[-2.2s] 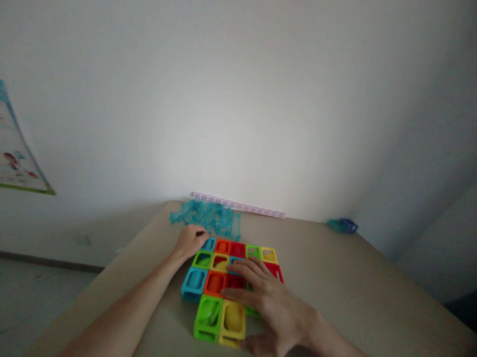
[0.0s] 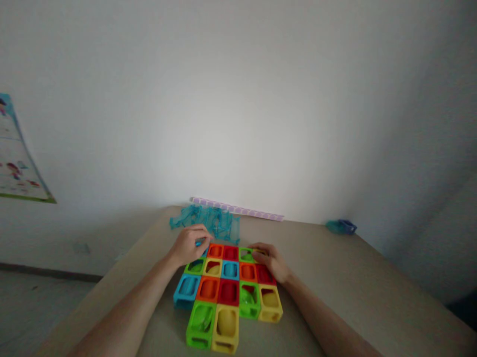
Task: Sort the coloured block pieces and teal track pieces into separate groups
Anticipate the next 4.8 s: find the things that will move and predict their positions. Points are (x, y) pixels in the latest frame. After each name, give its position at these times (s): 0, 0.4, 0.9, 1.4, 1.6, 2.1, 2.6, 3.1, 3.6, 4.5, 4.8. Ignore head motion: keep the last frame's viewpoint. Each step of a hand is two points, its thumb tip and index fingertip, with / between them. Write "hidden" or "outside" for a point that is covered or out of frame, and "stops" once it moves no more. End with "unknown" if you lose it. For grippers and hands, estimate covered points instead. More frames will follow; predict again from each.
orange cube block: (208, 290) (205, 293) (205, 294) (205, 294) (205, 294) (203, 296) stops
green and yellow block pair: (213, 327) (211, 330) (210, 329) (226, 329) (226, 329) (229, 332) stops
left hand: (210, 239)/(213, 244) (214, 247)/(220, 250) (228, 253)/(221, 253) (233, 264)/(228, 255) (233, 265)/(228, 258) (214, 242)/(208, 253) (217, 246)/(213, 253) (218, 246)/(213, 253) (213, 238)/(201, 251) (214, 236)/(215, 247) (213, 233)/(214, 247)
right hand: (252, 253)/(246, 251) (254, 250)/(249, 247) outside/(202, 327) outside/(220, 331) outside/(218, 334) (251, 253)/(246, 252) (249, 254)/(243, 251) (249, 254)/(244, 251) (249, 253)/(244, 252) (244, 249)/(236, 248) (209, 254)/(214, 256)

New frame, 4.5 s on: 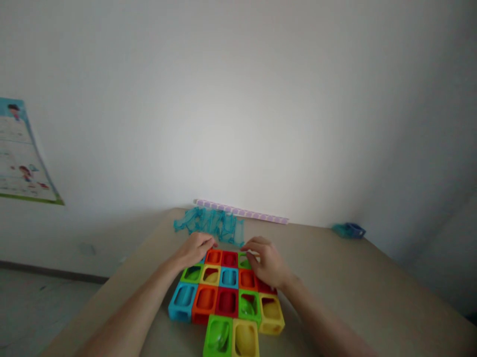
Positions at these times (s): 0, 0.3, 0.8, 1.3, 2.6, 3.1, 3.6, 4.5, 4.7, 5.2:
orange cube block: (214, 257) (213, 254) (214, 250) (216, 248) (220, 266) (220, 262) (220, 265) (221, 245) (221, 240) (219, 245)
orange cube block: (247, 280) (247, 280) (247, 280) (247, 280) (252, 281) (251, 283) (249, 281) (249, 246) (250, 245) (247, 251)
red cube block: (230, 259) (229, 256) (227, 251) (217, 263) stops
green and yellow block pair: (246, 261) (246, 261) (246, 261) (240, 264) (259, 262) stops
left hand: (216, 239)/(217, 250) (215, 236)/(216, 250) (220, 252)/(217, 248) (214, 242)/(217, 241) (227, 262)/(226, 259) (226, 261)/(225, 252) (225, 273)/(224, 254) (226, 259)/(226, 237) (225, 252)/(222, 232) (225, 256)/(224, 239)
right hand: (247, 252)/(239, 252) (211, 257)/(217, 259) (220, 257)/(217, 246) (226, 259)/(224, 256) (245, 284)/(244, 271) (242, 284)/(250, 281) (244, 274)/(254, 278) (256, 257)/(253, 255) (255, 259)/(254, 254) (251, 263)/(254, 240)

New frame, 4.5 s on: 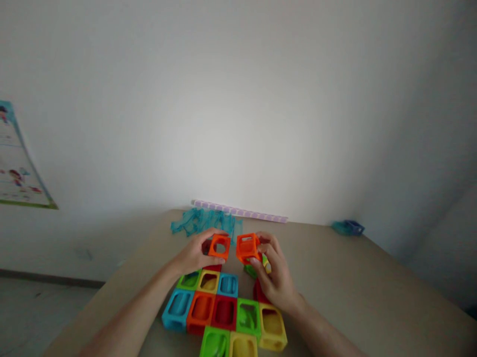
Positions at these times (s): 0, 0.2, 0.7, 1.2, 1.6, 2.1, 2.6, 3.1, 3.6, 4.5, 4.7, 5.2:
orange cube block: (219, 247) (219, 242) (217, 247) (218, 252) (219, 256) (220, 258) (218, 257) (214, 248) (217, 253) (219, 256) stops
orange cube block: (247, 248) (249, 247) (246, 254) (244, 259) (243, 261) (242, 262) (238, 260) (233, 248) (236, 256) (238, 259) stops
orange cube block: (200, 311) (200, 311) (200, 311) (200, 311) (200, 311) (200, 311) (200, 311) (200, 311) (200, 311) (195, 308) (193, 314) (189, 329)
left hand: (225, 262)/(225, 238) (223, 254)/(220, 233) (224, 259)/(222, 241) (227, 269)/(230, 241) (228, 270)/(233, 245) (230, 271)/(235, 247) (231, 274)/(233, 247) (228, 262)/(225, 245) (226, 267)/(226, 248) (226, 271)/(227, 251) stops
right hand: (255, 259)/(252, 257) (255, 261)/(253, 256) (250, 265)/(252, 241) (247, 271)/(247, 247) (248, 271)/(245, 248) (246, 272)/(242, 249) (243, 271)/(241, 247) (220, 312)/(220, 294) outside/(216, 343) (204, 328)/(206, 325) (206, 333)/(208, 329) (203, 348)/(204, 342)

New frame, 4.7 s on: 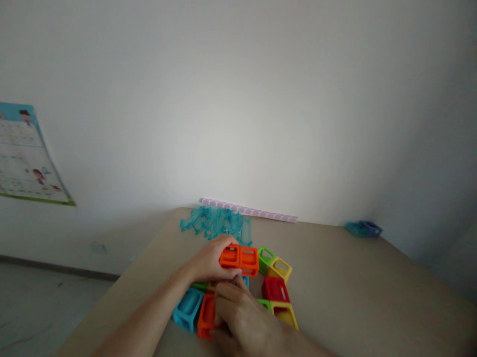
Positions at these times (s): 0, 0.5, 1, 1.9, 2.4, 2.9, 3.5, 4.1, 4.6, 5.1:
orange cube block: (230, 257) (230, 258) (231, 257) (227, 248) (228, 249) (222, 239) (225, 250) (225, 248) (225, 251) (258, 225)
orange cube block: (250, 261) (250, 261) (250, 260) (246, 250) (247, 251) (241, 239) (246, 252) (245, 251) (245, 255) (276, 235)
orange cube block: (206, 315) (204, 331) (201, 332) (212, 304) (217, 299) (266, 241) (266, 253) (264, 252) (265, 259) (294, 245)
left hand: (237, 272)/(238, 253) (238, 272)/(237, 253) (236, 270)/(237, 253) (237, 260)/(234, 246) (238, 262)/(235, 246) (236, 249)/(231, 234) (237, 264)/(237, 242) (235, 262)/(236, 239) (235, 266)/(237, 242) (232, 252)/(235, 224)
right hand: (219, 334)/(221, 331) (217, 350)/(218, 344) (219, 345)/(223, 334) (220, 334)/(216, 287) (223, 319)/(219, 288) (270, 252)/(266, 225) (263, 249)/(263, 249) (252, 263)/(256, 242) (251, 268)/(252, 248) (281, 249)/(285, 235)

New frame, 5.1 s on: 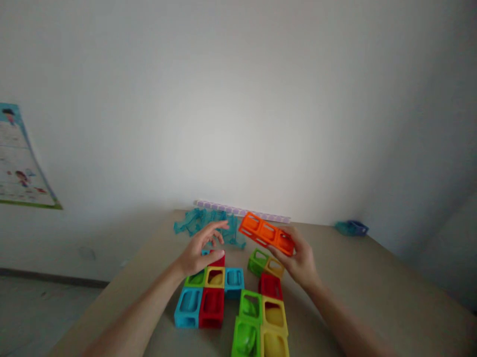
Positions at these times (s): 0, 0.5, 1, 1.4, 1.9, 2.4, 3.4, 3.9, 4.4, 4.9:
orange cube block: (250, 225) (297, 236) (297, 238) (302, 241) (297, 247) (302, 257) stops
orange cube block: (267, 234) (308, 242) (306, 246) (317, 245) (312, 246) (314, 249) (320, 257) stops
orange cube block: (284, 243) (321, 247) (315, 253) (336, 252) (330, 248) (331, 250) (335, 257) stops
red cube block: (218, 261) (218, 261) (218, 261) (218, 261) (218, 261) (218, 261) (218, 261) (218, 258) (221, 257) (218, 233)
left hand: (224, 252)/(227, 224) (219, 240)/(223, 237) (220, 244)/(224, 243) (220, 244)/(223, 245) (221, 245)/(224, 249) (220, 244)/(222, 249) (219, 240)/(221, 246) (221, 239)/(221, 250) (219, 237)/(220, 252) (223, 242)/(215, 229)
right hand: (272, 248)/(276, 234) (310, 244)/(316, 242) (312, 251)/(314, 242) (304, 250)/(306, 239) (303, 251)/(301, 241) (313, 255)/(307, 250) (259, 258)/(252, 259) (220, 262)/(221, 256) (223, 259)/(224, 253) (214, 291)/(221, 273)

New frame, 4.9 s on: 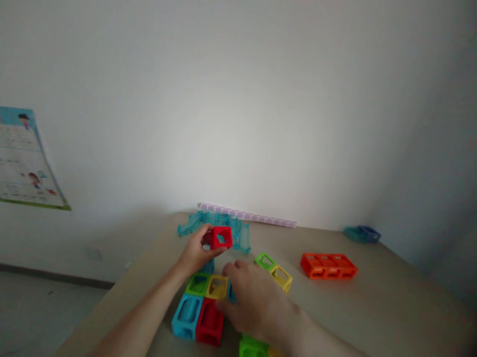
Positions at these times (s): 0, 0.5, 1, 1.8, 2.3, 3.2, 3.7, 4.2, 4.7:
red cube block: (221, 238) (231, 253) (208, 231) (195, 270) (211, 231) (217, 245) (219, 244) (223, 250) (226, 254)
red cube block: (210, 321) (201, 331) (215, 316) (228, 318) (232, 238) (229, 264) (232, 264) (235, 269) (235, 277)
red cube block: (275, 299) (275, 299) (275, 299) (275, 299) (275, 299) (275, 299) (268, 294) (256, 295) (259, 291)
green and yellow block pair: (261, 348) (261, 348) (261, 348) (261, 348) (261, 348) (261, 348) (261, 348) (277, 356) (278, 354)
green and yellow block pair: (274, 272) (274, 272) (274, 272) (274, 272) (271, 271) (269, 269) (259, 273) (251, 272) (250, 268)
blue cube block: (187, 316) (182, 322) (191, 307) (190, 315) stops
left hand: (227, 248)/(219, 234) (234, 249)/(240, 259) (203, 225)/(219, 237) (185, 261)/(208, 270) (214, 238)/(218, 225) (219, 257)/(223, 247) (222, 258)/(224, 246) (226, 264)/(226, 245) (229, 269)/(229, 249)
right hand: (218, 300)/(225, 280) (212, 321)/(211, 316) (224, 301)/(230, 308) (231, 296)/(240, 309) (236, 241)/(227, 244) (275, 267)/(279, 266) (268, 266)/(262, 261) (261, 284)/(243, 264) (265, 274)/(267, 293)

